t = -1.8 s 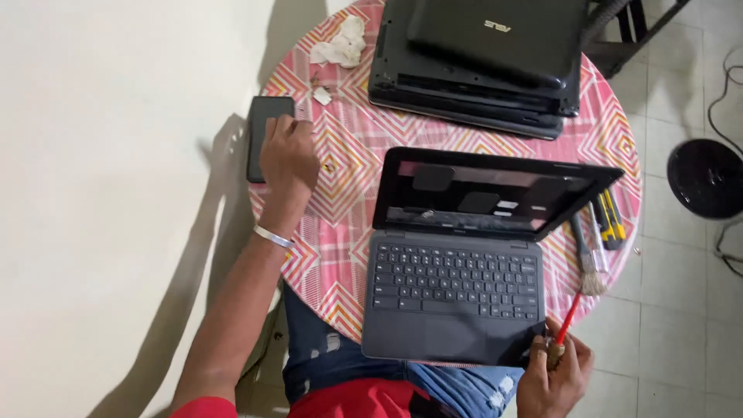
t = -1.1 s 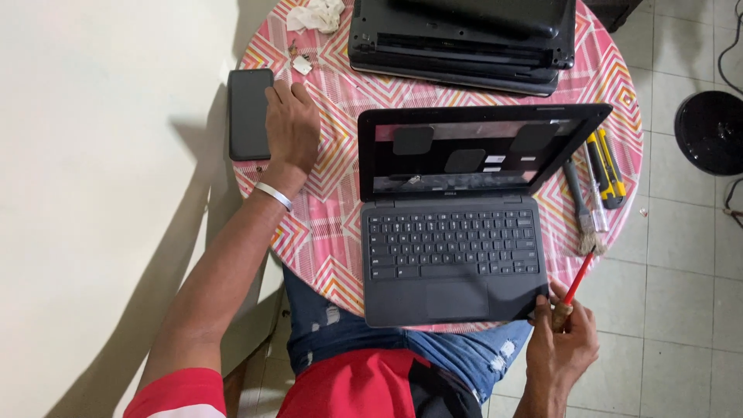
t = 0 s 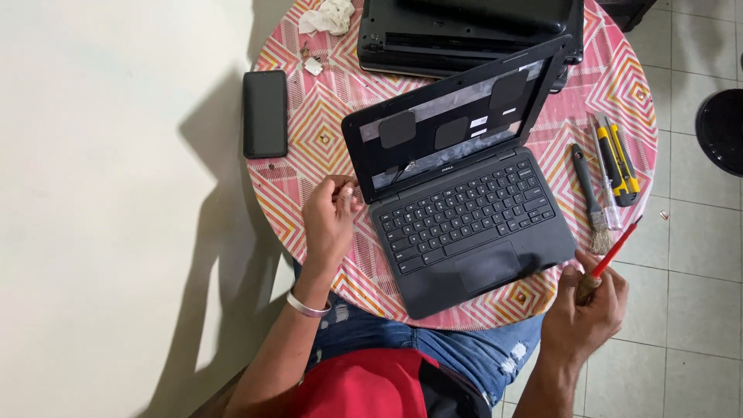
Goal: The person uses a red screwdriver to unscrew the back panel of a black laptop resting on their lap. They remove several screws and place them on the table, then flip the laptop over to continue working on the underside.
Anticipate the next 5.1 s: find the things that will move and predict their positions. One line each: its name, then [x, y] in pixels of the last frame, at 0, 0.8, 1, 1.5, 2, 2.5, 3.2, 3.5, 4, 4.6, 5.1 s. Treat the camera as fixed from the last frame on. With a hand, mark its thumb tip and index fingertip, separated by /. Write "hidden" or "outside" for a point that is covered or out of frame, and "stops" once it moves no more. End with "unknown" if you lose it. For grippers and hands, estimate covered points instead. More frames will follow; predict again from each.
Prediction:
black Dell laptop: [459, 192] [465, 178] [465, 178] [465, 178] [465, 178] [461, 180] [458, 180] [459, 179] [458, 179] [457, 178] [451, 177]
red screwdriver: [598, 272] [422, 277] [423, 278] [419, 270] [426, 259] [394, 200] [391, 195] [392, 195] [394, 196] stops
left hand: [351, 184]/[355, 185] [381, 221]/[387, 227] [384, 220]/[390, 226] [388, 208]/[394, 212] [350, 172]/[353, 173] [347, 129]/[357, 102] [352, 131]/[361, 106] [350, 131]/[360, 106] [351, 134]/[361, 107] [353, 138]/[359, 114] [346, 138]/[352, 121]
right hand: [574, 266]/[580, 254] [423, 296]/[423, 262] [426, 298]/[426, 263] [418, 283]/[416, 250] [427, 283]/[429, 245] [398, 221]/[395, 186] [396, 209]/[392, 177] [395, 207]/[392, 174] [389, 216]/[398, 190] [401, 216]/[408, 191] [397, 217]/[414, 196]

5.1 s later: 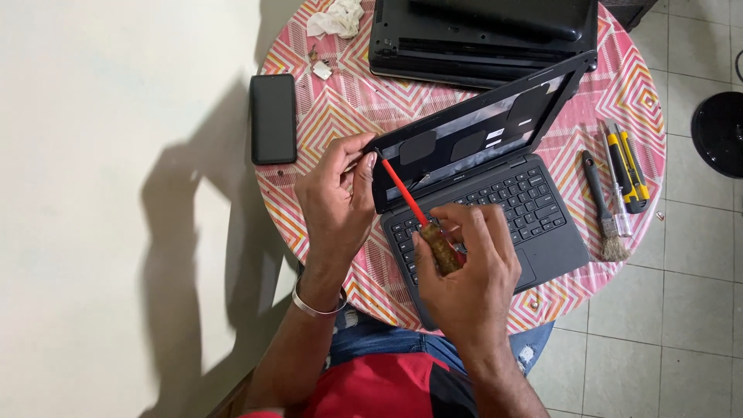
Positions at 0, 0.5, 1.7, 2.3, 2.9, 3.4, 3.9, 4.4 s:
black Dell laptop: [470, 193] [466, 197] [503, 196] [488, 199] [479, 202] [489, 202] [481, 200] [463, 209]
red screwdriver: [419, 215] [415, 214] [469, 245] [420, 213] [418, 216] [429, 219] [419, 223] [410, 216]
left hand: [367, 155]/[372, 137] [366, 155]/[370, 132] [381, 150]/[375, 133] [370, 155]/[374, 132] [367, 157]/[369, 137] [368, 160]/[372, 143] [374, 163]/[371, 141] [356, 168]/[358, 137]
right hand: [417, 235]/[435, 214] [418, 226]/[436, 203] [467, 265]/[470, 241] [432, 234]/[421, 203] [429, 235]/[420, 206] [441, 235]/[428, 209] [432, 244]/[432, 201] [411, 235]/[421, 202]

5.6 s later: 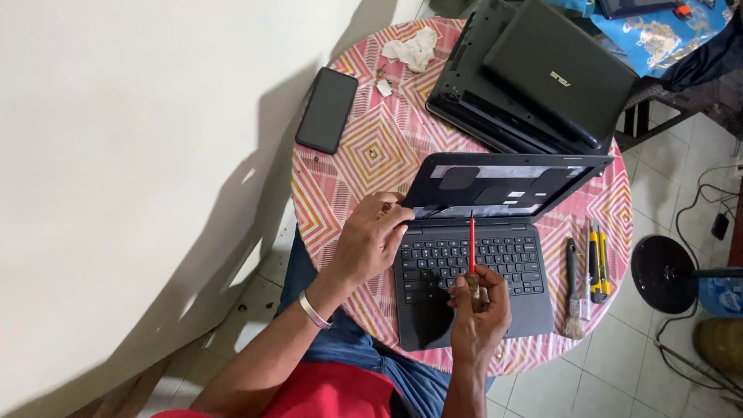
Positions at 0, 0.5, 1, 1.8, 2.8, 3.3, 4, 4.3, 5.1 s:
red screwdriver: [472, 267] [516, 300] [546, 329] [547, 319] [543, 324] [551, 323] [558, 321] [564, 325] [582, 317]
left hand: [404, 224]/[410, 216] [421, 217]/[419, 224] [373, 141]/[369, 141] [346, 77]/[356, 77] [392, 175]/[390, 175] [407, 203]/[407, 204] [416, 236]/[417, 234] [411, 229]/[409, 229] [382, 121]/[384, 117]
right hand: [463, 279]/[472, 271] [502, 310]/[518, 304] [540, 332]/[542, 329] [539, 321]/[540, 320] [528, 330]/[530, 326] [545, 328]/[547, 324] [547, 331]/[548, 326] [558, 332]/[553, 326] [568, 326]/[578, 323]

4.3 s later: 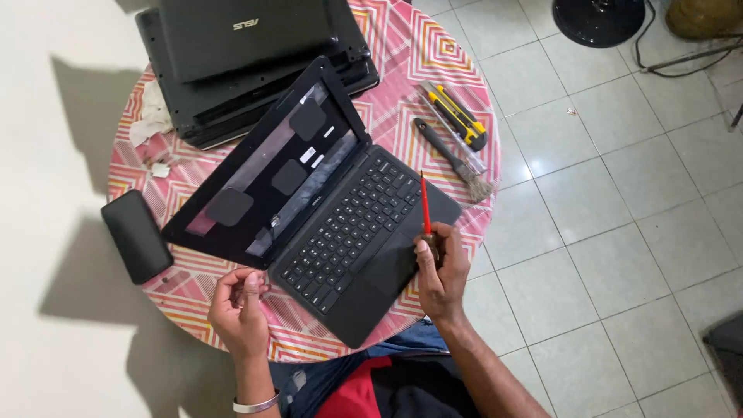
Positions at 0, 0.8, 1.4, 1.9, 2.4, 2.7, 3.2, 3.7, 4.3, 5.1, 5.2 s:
black Dell laptop: [325, 209] [330, 213] [344, 211] [328, 223] [324, 225] [330, 229] [331, 235] [324, 254] [332, 246] [327, 221] [326, 220]
red screwdriver: [427, 226] [449, 195] [453, 199] [449, 203] [445, 223] [459, 242] [472, 254] [480, 281] [475, 244] [418, 146] [416, 145]
left hand: [251, 275]/[255, 273] [164, 212]/[161, 208] [108, 194]/[129, 189] [194, 245]/[197, 218] [192, 230]/[202, 220] [217, 238]/[220, 208] [232, 241]/[242, 259] [240, 241]/[245, 261] [262, 248]/[250, 271] [238, 247]/[263, 257] [237, 247]/[262, 252]
right hand: [423, 240]/[423, 234] [445, 215]/[452, 203] [447, 217]/[458, 204] [444, 219]/[452, 206] [441, 239]/[445, 223] [457, 252]/[456, 240] [471, 256]/[465, 252] [468, 319]/[468, 278] [437, 261]/[453, 240] [396, 160]/[405, 159] [399, 157]/[405, 157]

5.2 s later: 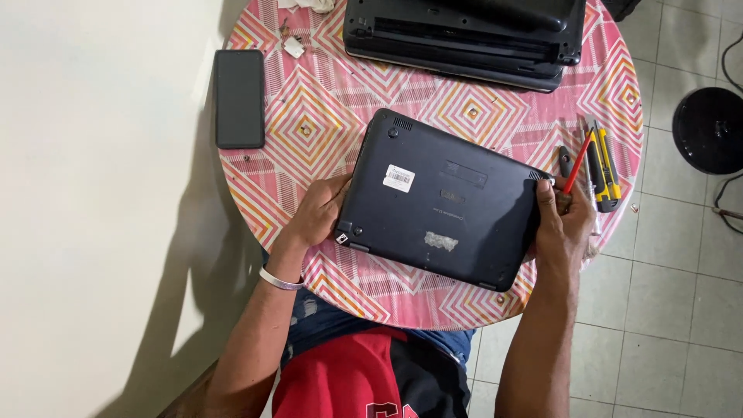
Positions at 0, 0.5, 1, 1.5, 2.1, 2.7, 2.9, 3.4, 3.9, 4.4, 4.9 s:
black Dell laptop: [442, 200] [447, 201] [451, 208] [447, 207] [445, 208] [440, 219] [439, 241] [432, 245] [423, 227] stops
red screwdriver: [570, 181] [567, 184] [571, 185] [569, 189] [568, 185] [551, 185] [542, 188] [522, 188] [539, 264] [567, 335] [570, 329]
left hand: [362, 180]/[374, 196] [366, 173]/[369, 200] [376, 183]/[374, 195] [366, 179]/[365, 192] [363, 189]/[366, 192] [363, 196]/[350, 180] [355, 226]/[344, 206] [342, 248]/[337, 225] [375, 241]/[384, 224] [499, 290]/[494, 287] [471, 274]/[496, 283]
right hand: [545, 182]/[545, 184] [543, 185]/[543, 188] [540, 188]/[548, 189] [535, 191]/[544, 188] [537, 192]/[539, 184] [522, 197]/[531, 188] [519, 196]/[532, 214] [511, 200]/[523, 191] [534, 285]/[538, 249] [560, 352]/[576, 328] [560, 336]/[596, 316]

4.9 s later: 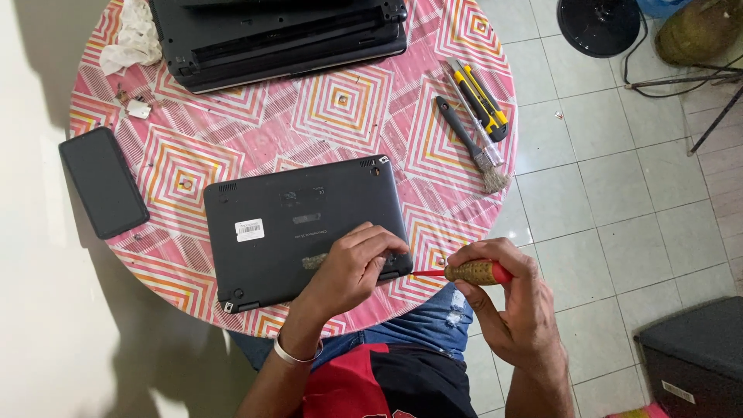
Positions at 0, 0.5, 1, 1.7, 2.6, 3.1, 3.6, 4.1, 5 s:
red screwdriver: [462, 273] [440, 271] [425, 264] [420, 253] [425, 242] [433, 235] [431, 241] [440, 239] [442, 245]
left hand: [382, 255]/[405, 254] [405, 265]/[424, 258] [426, 270]/[422, 268] [423, 268]/[414, 271] [426, 262]/[422, 254] [421, 257]/[423, 250] [427, 262]/[427, 255] stops
right hand: [459, 282]/[476, 251] [442, 280]/[439, 249] [423, 271]/[419, 253] [407, 269]/[411, 245] [423, 259]/[431, 225] [437, 235]/[448, 219] [450, 242]/[450, 219] [450, 242]/[447, 216] [458, 244]/[452, 229]

